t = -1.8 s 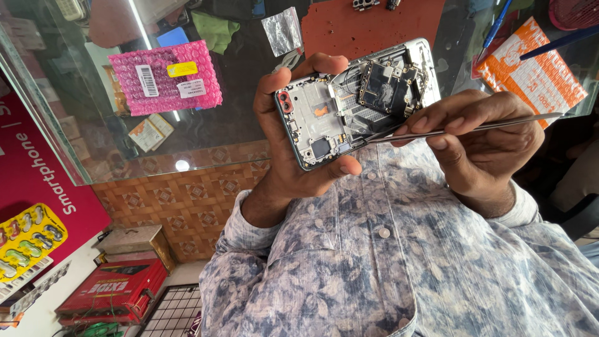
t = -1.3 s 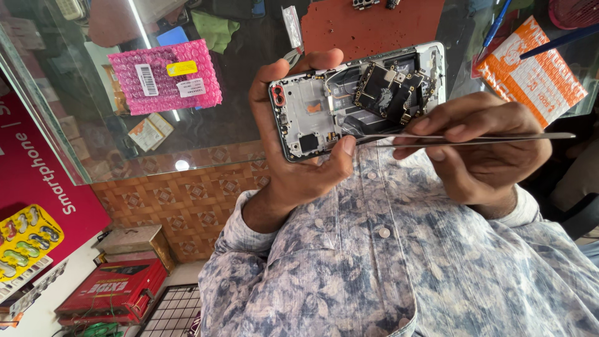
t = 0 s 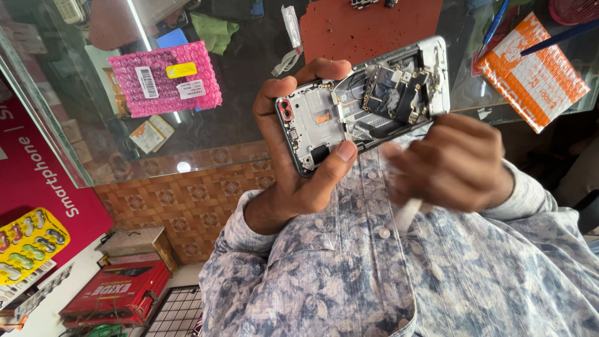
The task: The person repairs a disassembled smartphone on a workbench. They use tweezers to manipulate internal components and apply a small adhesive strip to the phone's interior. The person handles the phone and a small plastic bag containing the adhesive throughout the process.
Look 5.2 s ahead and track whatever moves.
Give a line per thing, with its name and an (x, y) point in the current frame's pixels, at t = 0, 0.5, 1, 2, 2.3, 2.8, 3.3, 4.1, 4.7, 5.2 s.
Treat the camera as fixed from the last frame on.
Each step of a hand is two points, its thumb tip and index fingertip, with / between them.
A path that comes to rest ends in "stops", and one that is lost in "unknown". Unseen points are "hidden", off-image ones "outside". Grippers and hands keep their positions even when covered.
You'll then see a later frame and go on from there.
opened smartphone chassis: (361, 106) (367, 104) (366, 105) (363, 103) (362, 103) (371, 109) stops
metal tweezers: (412, 206) (516, 162) (480, 168) (472, 164) (470, 166) (492, 179) (479, 191) (474, 187) (482, 182) (484, 182)
black phone motherboard: (396, 94) (401, 94) (400, 91) (396, 89) (397, 88) (404, 99) (409, 103) (404, 101) (403, 96) (407, 100)
left hand: (346, 142)/(291, 84) (348, 144)/(294, 84) (347, 141)/(296, 86) (347, 139)/(292, 81) (346, 136)/(291, 79) (345, 137)/(301, 79) (344, 145)/(301, 93) (345, 146)/(298, 87) (350, 140)/(305, 88) (350, 142)/(307, 87)
right hand: (400, 177)/(408, 161) (474, 168)/(489, 146) (424, 171)/(446, 155) (410, 155)/(437, 147) (409, 154)/(437, 149) (425, 174)/(447, 161) (414, 185)/(439, 173) (411, 181)/(434, 169) (415, 163)/(436, 161) (417, 176)/(445, 161)

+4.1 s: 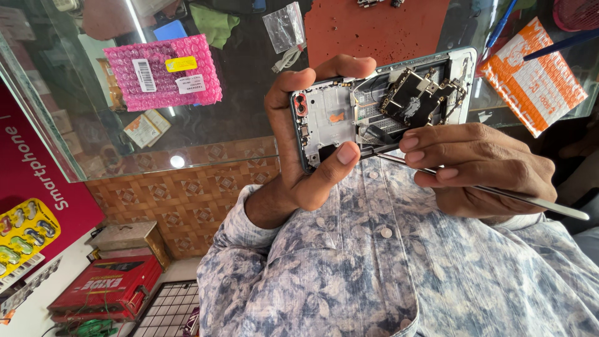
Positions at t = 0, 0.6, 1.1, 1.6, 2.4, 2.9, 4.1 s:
opened smartphone chassis: (380, 110) (380, 107) (383, 110) (380, 108) (386, 108) (387, 108) (369, 104)
metal tweezers: (481, 187) (489, 183) (491, 183) (487, 181) (491, 158) (489, 170) (448, 166)
black phone motherboard: (415, 99) (413, 94) (418, 98) (411, 95) (416, 96) (417, 95) (401, 109)
left hand: (352, 143)/(307, 81) (356, 137)/(314, 82) (357, 139)/(316, 81) (359, 133)/(318, 80) (362, 134)/(324, 85) (359, 131)/(324, 82) (308, 109)/(344, 58)
right hand: (416, 180)/(442, 169) (421, 162)/(444, 161) (422, 175)/(454, 160) (423, 158)/(439, 157) (427, 143)/(447, 144) (420, 148)/(440, 149) (400, 159)/(422, 145)

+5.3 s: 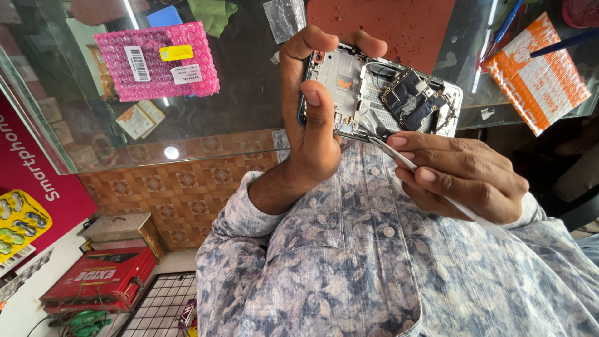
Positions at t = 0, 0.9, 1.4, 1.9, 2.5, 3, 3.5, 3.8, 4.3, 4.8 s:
opened smartphone chassis: (378, 97) (377, 83) (382, 81) (395, 43) (394, 63) (354, 63) (357, 61) (373, 54) (392, 105) (389, 113)
metal tweezers: (445, 195) (487, 129) (485, 143) (545, 105) (520, 50) (507, 19) (490, 50) (509, 104) (555, 153) (543, 156)
black phone motherboard: (412, 101) (407, 78) (414, 73) (429, 31) (401, 38) (355, 36) (355, 38) (351, 47) (359, 100) (355, 113)
left hand: (308, 93)/(334, 50) (347, 69)/(331, 45) (349, 78)/(333, 41) (353, 84)/(312, 33) (358, 64)/(365, 12) (356, 44)/(352, 5) (357, 46)/outside (352, 54)/(312, 5) (363, 110)/(310, 48) (359, 126)/(307, 76)
right hand: (394, 169)/(418, 164) (444, 115)/(469, 105) (442, 128)/(465, 114) (567, 99)/(524, 99) (426, 34)/(454, 44) (504, 13)/(489, 20) (468, 51)/(476, 39) (478, 86)/(492, 82) (517, 135)/(533, 126) (502, 131)/(525, 128)

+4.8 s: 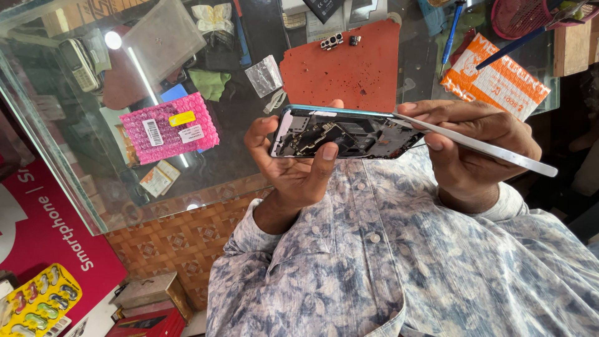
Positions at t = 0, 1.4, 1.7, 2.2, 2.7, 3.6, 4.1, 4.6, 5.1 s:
opened smartphone chassis: (348, 133) (349, 134) (348, 133) (347, 134) (352, 129) (365, 138) (373, 141) (354, 158) (349, 158)
metal tweezers: (474, 144) (474, 127) (471, 130) (467, 134) (548, 149) (407, 176) (407, 178) (456, 168) (450, 164)
left hand: (329, 148)/(276, 116) (328, 148)/(276, 119) (328, 147)/(276, 117) (328, 146)/(274, 116) (331, 149)/(273, 118) (351, 165)/(323, 151) (360, 162)/(340, 161) (348, 175)/(321, 160) (346, 173)/(321, 150)
right hand: (434, 131)/(456, 125) (440, 125)/(434, 115) (438, 130)/(441, 117) (436, 134)/(444, 120) (499, 133)/(497, 135) (387, 125)/(400, 118) (391, 123)/(405, 120) (396, 144)/(412, 111) (395, 130)/(404, 111)

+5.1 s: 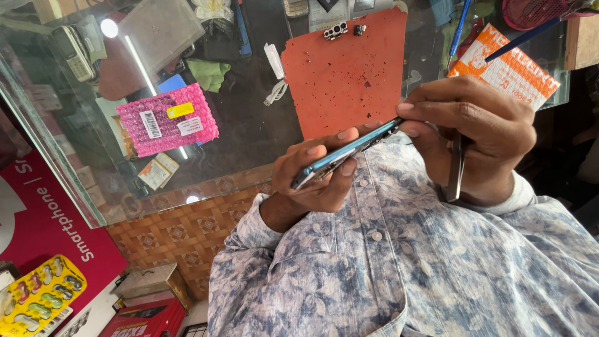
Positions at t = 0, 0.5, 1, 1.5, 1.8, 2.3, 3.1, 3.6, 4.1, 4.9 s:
opened smartphone chassis: (351, 153) (368, 142) (376, 112) (358, 86) (362, 86) (362, 90) stops
metal tweezers: (457, 159) (427, 127) (407, 106) (392, 90) (394, 103) stops
black phone motherboard: hidden (358, 154) (367, 141) (355, 109) (359, 109) hidden hidden hidden hidden (356, 113)
left hand: (348, 167)/(323, 144) (302, 152)/(353, 107) (358, 124)/(375, 100) (347, 91)/(358, 75) (351, 92)/(357, 73) (354, 98)/(350, 69) (352, 98)/(350, 70) (354, 97)/(352, 69) (352, 98)/(351, 71) (345, 98)/(349, 73)
right hand: (399, 124)/(410, 103) (412, 114)/(399, 108) (435, 78)/(424, 67) (371, 89)/(377, 79) (370, 93)/(378, 92) (365, 92)/(374, 91) (366, 91)/(373, 94) (372, 91)/(379, 92) stops

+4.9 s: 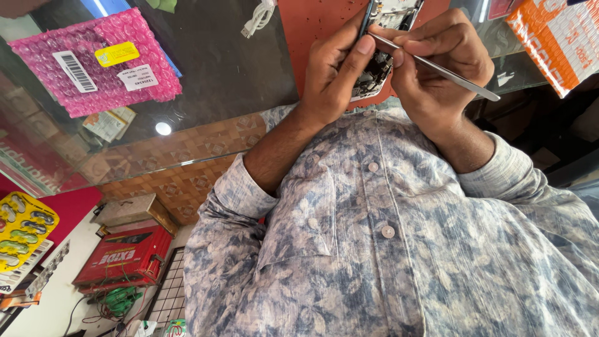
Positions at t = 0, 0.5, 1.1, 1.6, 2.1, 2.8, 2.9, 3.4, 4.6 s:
opened smartphone chassis: (384, 39) (394, 44) (405, 30) (401, 29) outside (380, 1) (379, 0) (379, 5) (382, 17)
metal tweezers: (434, 66) (535, 67) (462, 45) (459, 22) (488, 6) (415, 51) (420, 48) outside outside
black phone motherboard: (376, 71) (382, 74) (389, 69) (383, 67) (382, 29) (382, 46) (381, 46) (380, 32) outside
left hand: (363, 47)/(375, 6) (359, 38)/(380, 6) (375, 25)/(380, 29) (369, 26)/(376, 29) (349, 17)/outside (358, 18)/outside (357, 18)/outside (356, 22)/outside (350, 7)/outside
right hand: (405, 44)/(413, 47) (518, 30)/outside (426, 12)/outside (404, 27)/outside (445, 6)/outside (394, 72)/(395, 63) (400, 69)/(403, 58) outside outside

